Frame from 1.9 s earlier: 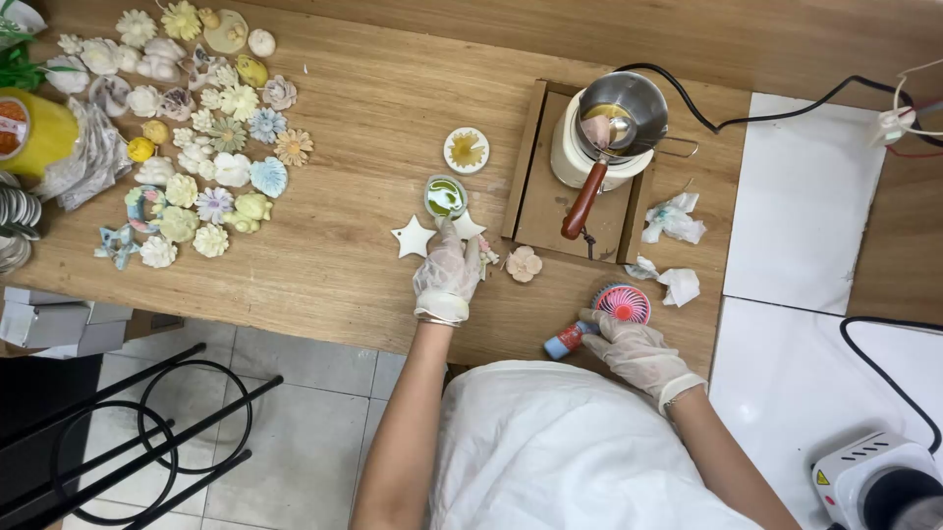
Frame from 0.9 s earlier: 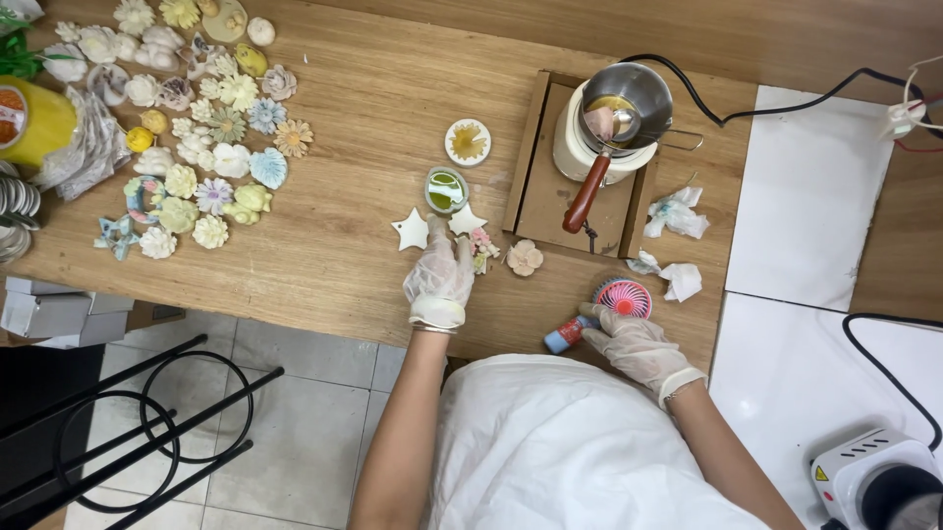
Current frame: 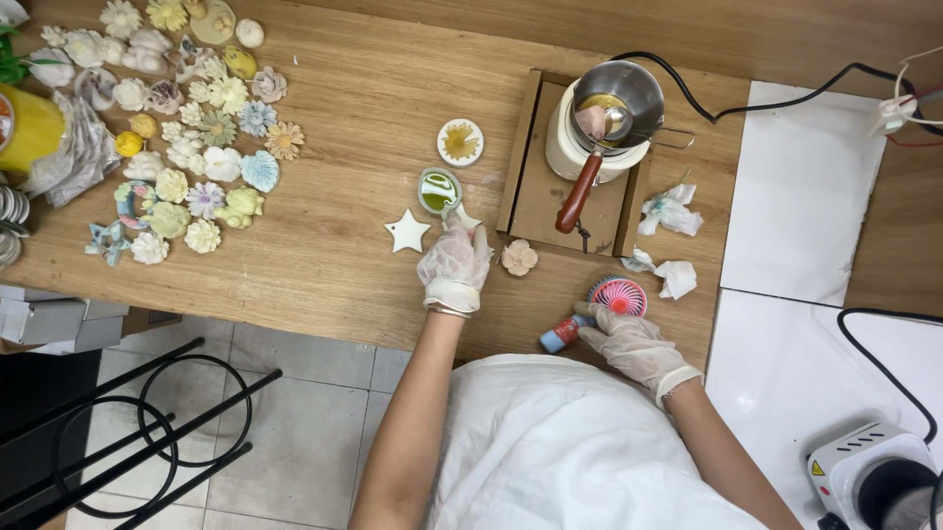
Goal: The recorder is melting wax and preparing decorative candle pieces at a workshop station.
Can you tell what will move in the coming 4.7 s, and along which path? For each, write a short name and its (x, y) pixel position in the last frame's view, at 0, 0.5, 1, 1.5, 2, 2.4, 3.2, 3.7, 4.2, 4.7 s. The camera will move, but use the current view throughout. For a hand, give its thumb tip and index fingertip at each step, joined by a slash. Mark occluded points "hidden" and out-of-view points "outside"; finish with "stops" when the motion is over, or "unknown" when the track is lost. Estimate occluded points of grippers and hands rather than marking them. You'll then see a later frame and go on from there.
left hand: (480, 231)/(451, 219) (491, 233)/(471, 227) (420, 215)/(483, 197) (507, 237)/(543, 209) (424, 251)/(430, 221) (384, 274)/(413, 310) (519, 247)/(524, 244) (607, 184)/(612, 207) (614, 188)/(613, 221) (619, 188)/(614, 220)
right hand: (581, 334)/(578, 308) (581, 333)/(578, 308) (576, 324)/(571, 307) (487, 343)/(495, 345) (477, 383)/(490, 389) (466, 363)/(473, 366) (666, 234)/(668, 210) (652, 125)/(656, 104) (665, 139)/(657, 114) (673, 135)/(666, 111)

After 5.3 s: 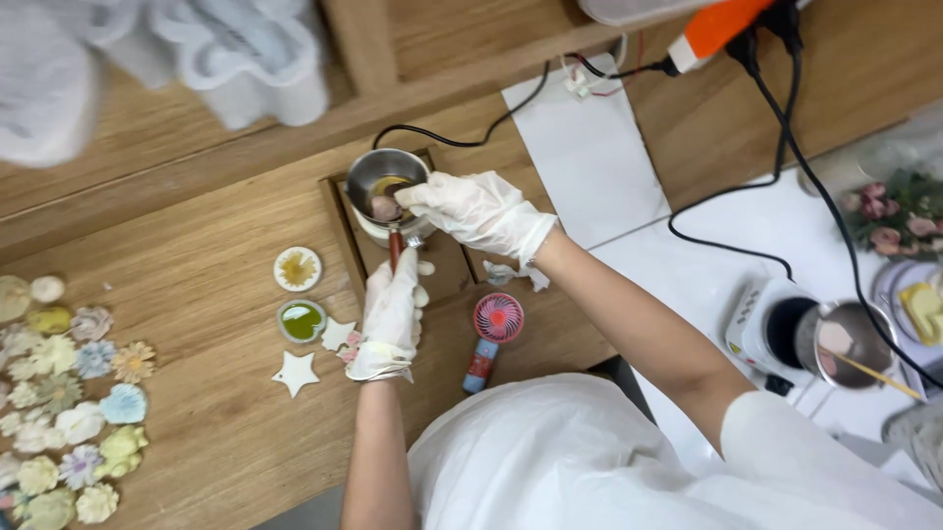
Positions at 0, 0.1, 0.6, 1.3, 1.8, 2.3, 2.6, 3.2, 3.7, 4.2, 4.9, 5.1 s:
black heat gun with red nozzle: hidden hidden hidden hidden (875, 480) (875, 480) (875, 480) (693, 333) (670, 324) (618, 303) (657, 239) (644, 224)
metal stirring spoon with wire handle: (401, 191) (400, 193) (396, 172) (409, 192) (436, 208) stops
left hand: (408, 249)/(426, 271) (407, 248)/(423, 269) (406, 246)/(421, 269) (404, 249)/(410, 260) (389, 333)/(361, 313) (526, 355)/(513, 374) (541, 371)/(529, 387) (533, 368)/(510, 381) (540, 370)/(529, 370) (619, 353)/(643, 278) (630, 272)/(607, 222) (615, 256)/(589, 209)
right hand: (425, 210)/(401, 201) (425, 207)/(399, 193) (423, 183)/(406, 169) (418, 210)/(415, 170) (517, 262)/(519, 249) (551, 324)/(560, 313) (657, 293)/(664, 303) (670, 356)/(710, 329) (663, 355)/(686, 330) (619, 344)/(644, 291) (690, 272)/(674, 269) (653, 229)/(645, 207)

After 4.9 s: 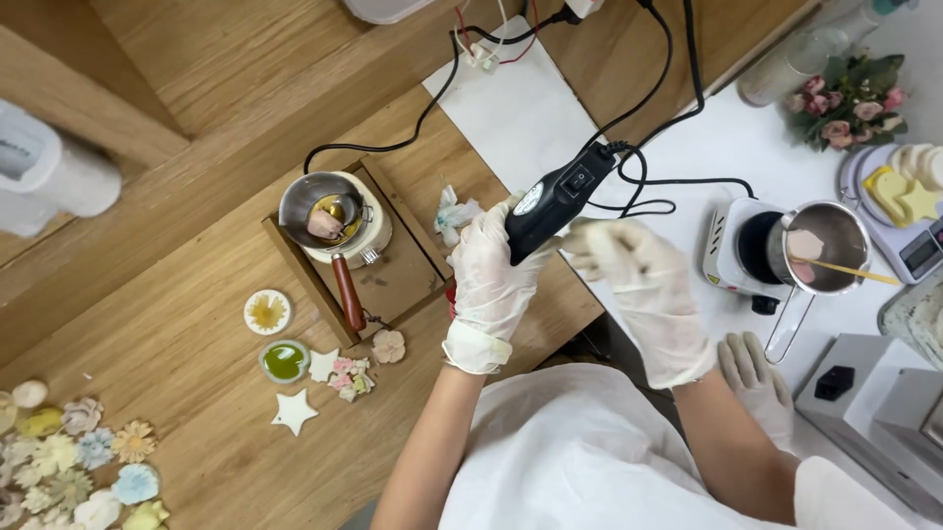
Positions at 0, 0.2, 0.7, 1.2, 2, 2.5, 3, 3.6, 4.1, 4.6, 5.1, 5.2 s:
black heat gun with red nozzle: (542, 213) (515, 205) (471, 189) (301, 193) (293, 184) (293, 183) (276, 189) (276, 185) (265, 192) (265, 196) (261, 192) (269, 187)
left hand: (554, 244)/(520, 200) (535, 233)/(497, 193) (449, 283)/(390, 241) (366, 350)/(303, 343) (371, 405)/(322, 394) (372, 411)/(324, 401) (372, 413)/(328, 401) (393, 441)/(320, 453) (426, 439)/(334, 460) (416, 430)/(342, 456) stops
right hand: (606, 232)/(594, 231) (553, 200)/(549, 177) (579, 110)/(534, 112) (424, 95)/(411, 91) (388, 89)/(388, 58) (381, 88)/(384, 62) (369, 88)/(372, 57) (369, 90)/(376, 50) (364, 99)/(368, 71) (370, 97)/(381, 55) (365, 97)/(371, 64) (371, 92)/(377, 60)

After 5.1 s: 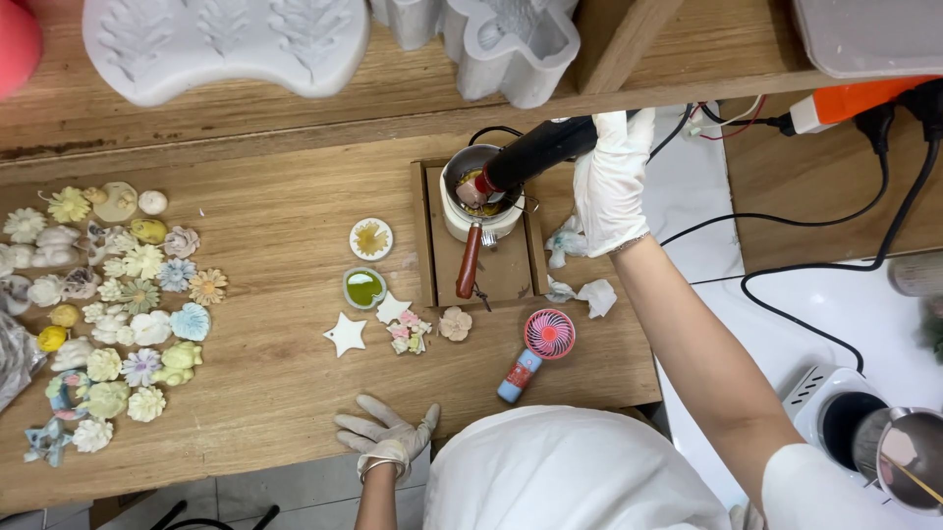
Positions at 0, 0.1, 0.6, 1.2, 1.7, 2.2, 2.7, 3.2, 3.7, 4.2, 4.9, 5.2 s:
black heat gun with red nozzle: (556, 144) (554, 142) (548, 138) (546, 141) (545, 141) (541, 140) (542, 142) (544, 143) (545, 143) (553, 147) (565, 154) (558, 171)
right hand: (608, 101)/(618, 75) (612, 99)/(622, 74) (601, 95)/(608, 70) (598, 100)/(614, 67) (600, 101)/(610, 76) (596, 98)/(605, 73) (592, 99)/(604, 73) (597, 101)/(607, 75) (598, 101)/(612, 71) (605, 101)/(615, 77) (600, 129)/(606, 117) (579, 157)/(595, 127)

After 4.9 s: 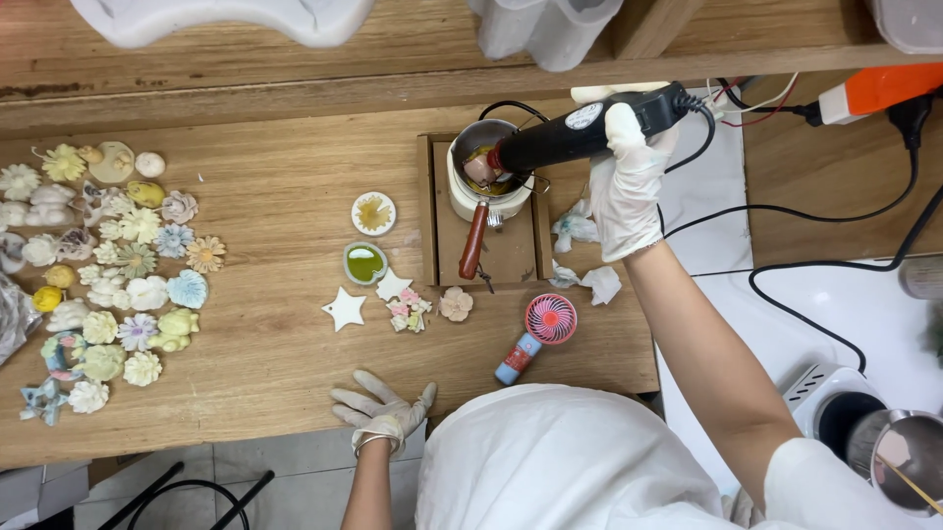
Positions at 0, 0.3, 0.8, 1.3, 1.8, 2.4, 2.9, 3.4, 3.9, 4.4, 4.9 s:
black heat gun with red nozzle: (585, 130) (579, 145) (568, 161) (571, 163) (572, 163) (575, 154) stops
right hand: (625, 105)/(632, 92) (603, 131)/(621, 100) (580, 159)/(603, 120) (583, 163)/(605, 125) (584, 161)/(608, 124) (592, 148)/(614, 113) (595, 146)/(617, 110) stops

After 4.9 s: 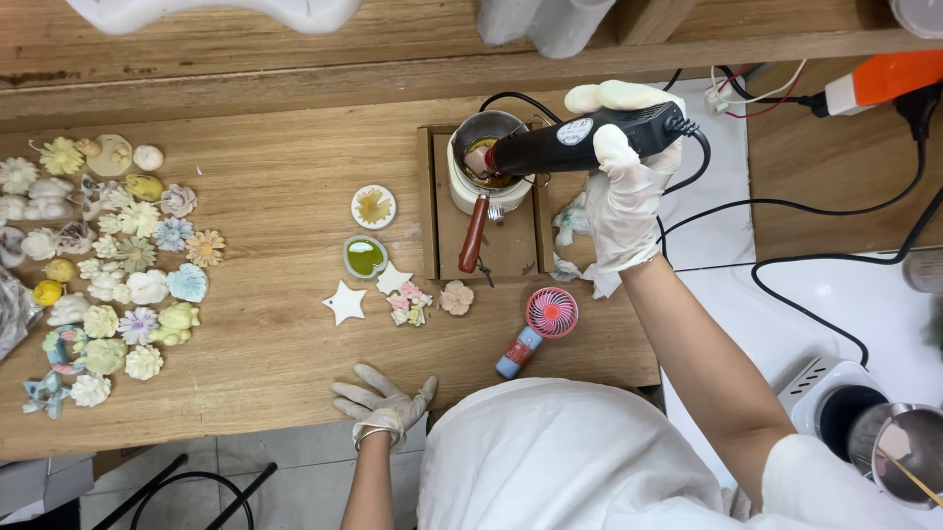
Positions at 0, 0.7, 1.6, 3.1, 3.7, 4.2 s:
black heat gun with red nozzle: (582, 143) (583, 140) (578, 133) (561, 122) stops
right hand: (604, 137)/(624, 100) (606, 134)/(626, 96) (601, 125)/(620, 84) (588, 98)/(601, 72) (592, 89)/(608, 72) (593, 90)/(607, 77)

